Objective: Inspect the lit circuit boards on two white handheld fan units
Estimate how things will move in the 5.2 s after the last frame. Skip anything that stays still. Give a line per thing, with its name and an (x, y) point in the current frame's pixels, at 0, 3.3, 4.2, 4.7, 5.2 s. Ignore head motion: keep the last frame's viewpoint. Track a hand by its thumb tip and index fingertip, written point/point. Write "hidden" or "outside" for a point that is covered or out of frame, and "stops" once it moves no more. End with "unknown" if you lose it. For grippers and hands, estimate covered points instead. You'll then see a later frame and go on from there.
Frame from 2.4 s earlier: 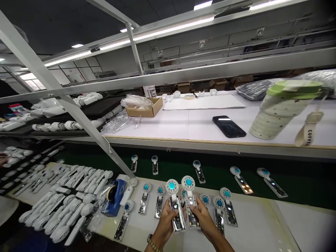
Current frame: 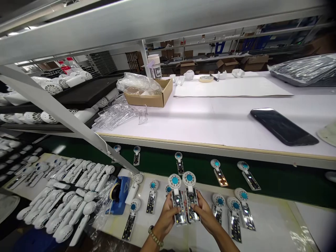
white handheld fan unit: (177, 199) (147, 193) stops
white handheld fan unit: (191, 197) (197, 218) stops
white handheld fan unit: (219, 172) (166, 203) (180, 214) stops
white handheld fan unit: (248, 175) (192, 217) (205, 226) (202, 225) (203, 218)
left hand: (182, 209)/(176, 188) (170, 208)/(166, 197) (186, 222)/(183, 205) (187, 226)/(182, 206) (188, 223)/(183, 203)
right hand: (192, 203)/(192, 187) (196, 206)/(191, 196) (200, 215)/(196, 196) (199, 220)/(197, 197) (200, 218)/(197, 195)

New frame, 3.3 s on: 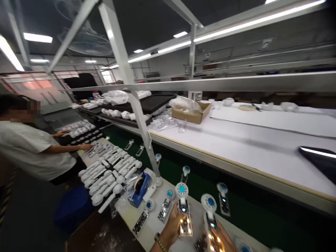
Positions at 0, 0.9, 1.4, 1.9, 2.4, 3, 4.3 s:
white handheld fan unit: (184, 209) (197, 223) (197, 222) (198, 221) (199, 218) (198, 220) (181, 190)
white handheld fan unit: (212, 223) (219, 230) (217, 231) (218, 230) (218, 227) (214, 231) (204, 238)
left hand: (188, 214)/(185, 203) (203, 231)/(202, 217) (203, 234)/(201, 216) (205, 233)/(202, 215) (206, 230)/(203, 212) (202, 222)/(202, 213) (183, 197)/(181, 185)
right hand: (215, 226)/(211, 216) (219, 233)/(216, 216) (217, 237)/(217, 217) (218, 235)/(219, 216) (218, 232)/(219, 215) (217, 219)/(211, 216) (215, 184)/(215, 184)

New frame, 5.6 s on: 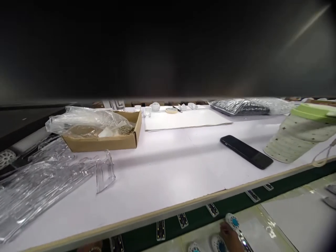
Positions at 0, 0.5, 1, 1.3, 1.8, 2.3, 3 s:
white handheld fan unit: (238, 232) (215, 241) outside outside outside outside outside

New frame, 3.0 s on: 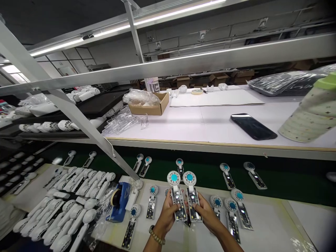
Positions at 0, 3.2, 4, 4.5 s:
white handheld fan unit: (177, 196) (171, 167) stops
white handheld fan unit: (193, 197) (205, 170) stops
white handheld fan unit: (227, 176) (184, 194) (180, 207) (180, 209)
white handheld fan unit: (255, 175) (199, 195) (195, 205) (195, 208)
left hand: (182, 204)/(177, 188) (187, 199)/(184, 190) (184, 211)/(182, 197) (185, 220)/(182, 200)
right hand: (193, 202)/(190, 189) (199, 199)/(197, 191) (195, 207)/(195, 195) (195, 213)/(193, 195)

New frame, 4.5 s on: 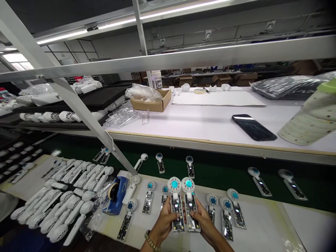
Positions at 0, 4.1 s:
white handheld fan unit: (176, 204) (182, 181)
white handheld fan unit: (191, 204) (209, 185)
white handheld fan unit: (259, 181) (169, 214)
white handheld fan unit: (292, 184) (184, 209)
left hand: (181, 214)/(179, 195) (171, 221)/(168, 205)
right hand: (191, 209)/(190, 192) (185, 211)/(183, 201)

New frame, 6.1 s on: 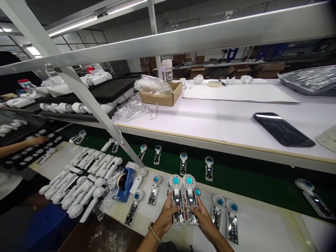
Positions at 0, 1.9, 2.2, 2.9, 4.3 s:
white handheld fan unit: hidden hidden hidden (186, 226) (184, 214)

